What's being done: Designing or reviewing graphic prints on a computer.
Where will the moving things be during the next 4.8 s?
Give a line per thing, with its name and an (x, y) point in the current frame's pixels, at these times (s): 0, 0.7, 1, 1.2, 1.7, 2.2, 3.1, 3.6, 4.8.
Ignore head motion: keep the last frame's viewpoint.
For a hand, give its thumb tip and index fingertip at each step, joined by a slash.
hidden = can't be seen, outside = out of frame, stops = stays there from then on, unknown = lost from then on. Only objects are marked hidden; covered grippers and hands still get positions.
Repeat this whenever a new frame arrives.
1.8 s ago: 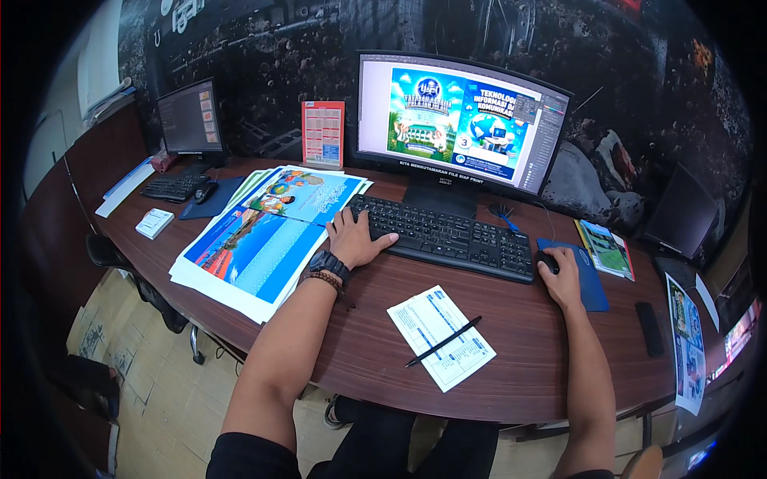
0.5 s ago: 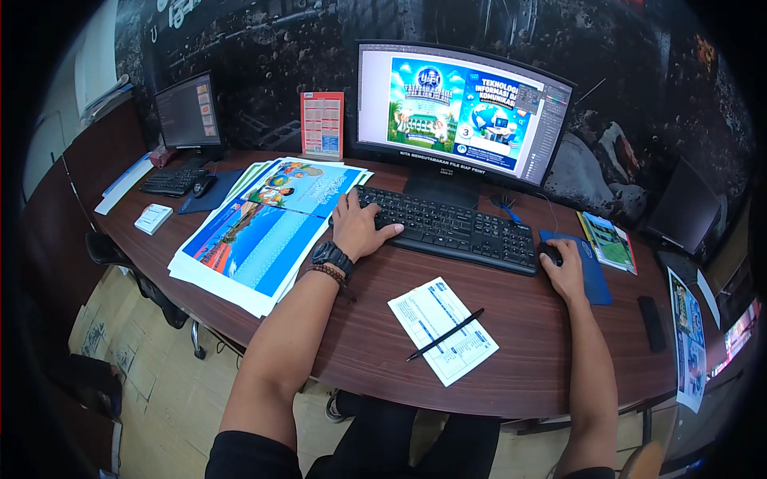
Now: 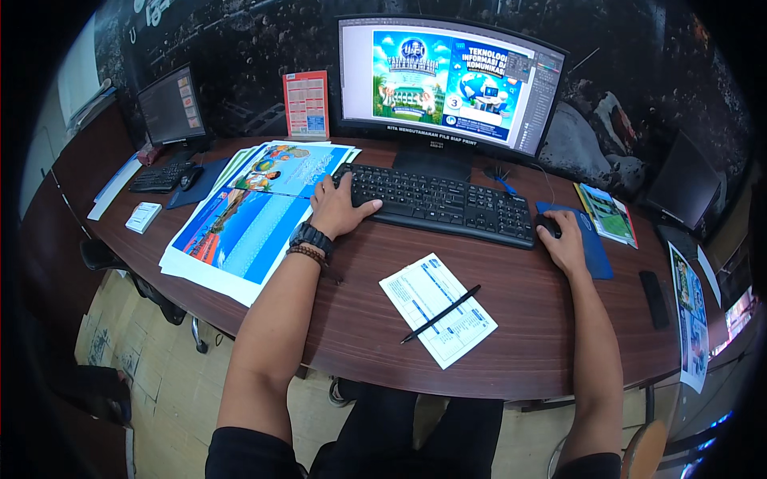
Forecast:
left hand: (376, 205)/(346, 175) (381, 207)/(365, 178) (402, 220)/(398, 202) (406, 221)/(398, 202) (378, 207)/(345, 177) (379, 207)/(345, 179) unknown

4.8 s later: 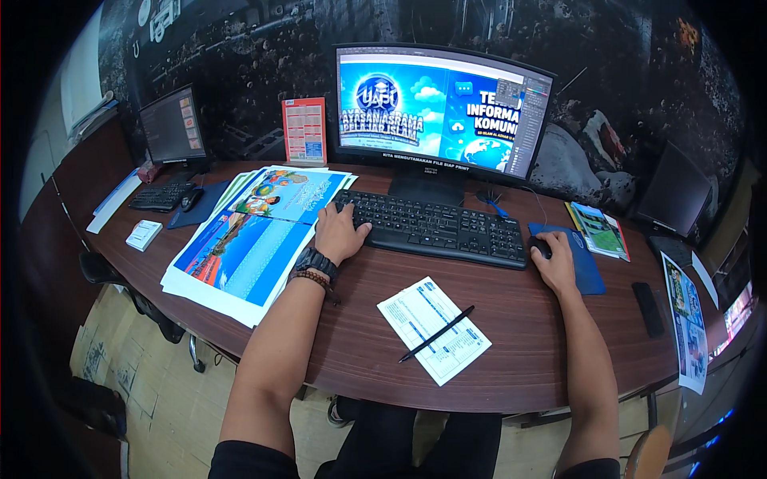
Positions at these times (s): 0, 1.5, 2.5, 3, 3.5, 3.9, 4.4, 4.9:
left hand: (367, 227)/(348, 207) (373, 234)/(332, 219) (373, 234)/(334, 220) (375, 235)/(336, 222) (374, 234)/(335, 210) (374, 234)/(334, 212) (379, 231)/(342, 213) (387, 231)/(363, 214)

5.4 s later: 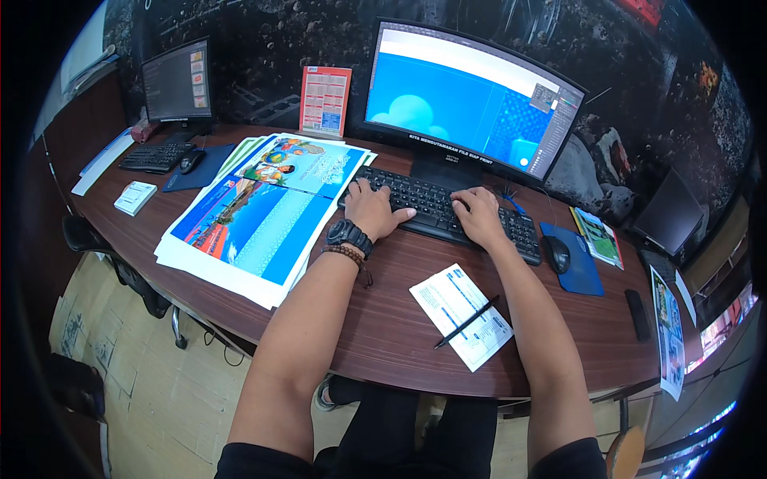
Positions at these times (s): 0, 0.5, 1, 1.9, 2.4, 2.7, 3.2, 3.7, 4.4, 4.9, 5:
left hand: (411, 214)/(383, 193) (406, 208)/(376, 187) (396, 209)/(372, 192) (401, 208)/(372, 188) (401, 209)/(372, 189) (400, 209)/(372, 189) (391, 207)/(370, 186) (389, 207)/(369, 186) (391, 207)/(369, 189) (399, 217)/(354, 191) (397, 216)/(353, 193)
right hand: (456, 204)/(454, 197) (491, 207)/(490, 197) (545, 246)/(551, 235) stops

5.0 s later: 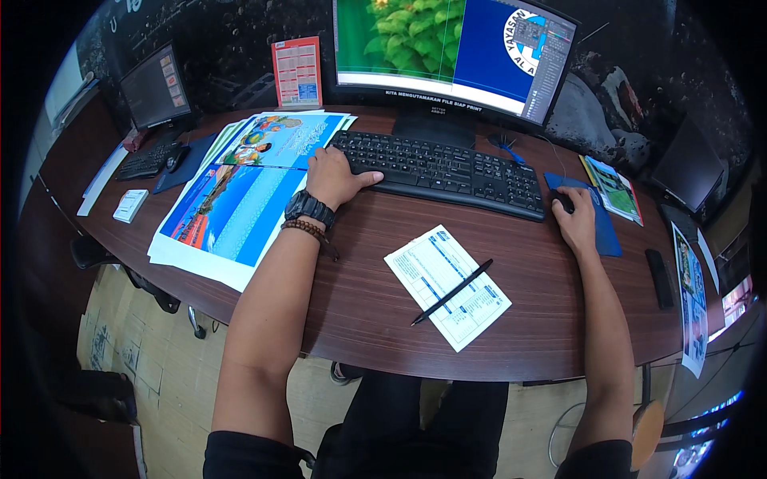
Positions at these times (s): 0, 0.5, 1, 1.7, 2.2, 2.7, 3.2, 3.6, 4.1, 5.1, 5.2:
left hand: (379, 178)/(332, 160) (379, 178)/(335, 169) (378, 179)/(335, 168) (379, 181)/(336, 159) (385, 178)/(350, 159) stops
right hand: (558, 203)/(562, 190) (558, 203)/(562, 191) (558, 203)/(561, 191) (484, 186)/(486, 173) (463, 152)/(458, 145) (432, 155)/(432, 141) (517, 171)/(514, 153) (558, 195)/(565, 180) (552, 200)/(557, 186) (555, 204)/(558, 192) (555, 206)/(558, 193)

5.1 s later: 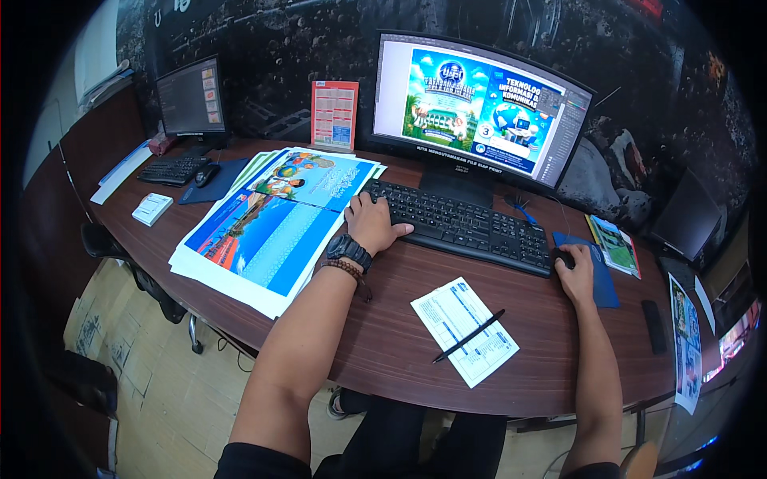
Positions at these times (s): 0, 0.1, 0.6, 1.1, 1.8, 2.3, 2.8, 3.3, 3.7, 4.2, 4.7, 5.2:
black computer mouse: (566, 259) (566, 259) (566, 260) (567, 261) (567, 261) (575, 252) (581, 254) stops
right hand: (561, 261)/(564, 250) (561, 263)/(564, 251) (561, 264)/(563, 252) (560, 264)/(563, 252) (561, 265)/(563, 253) (569, 258)/(574, 241) (576, 255)/(584, 241) (569, 258)/(575, 247) (572, 258)/(577, 247) stops

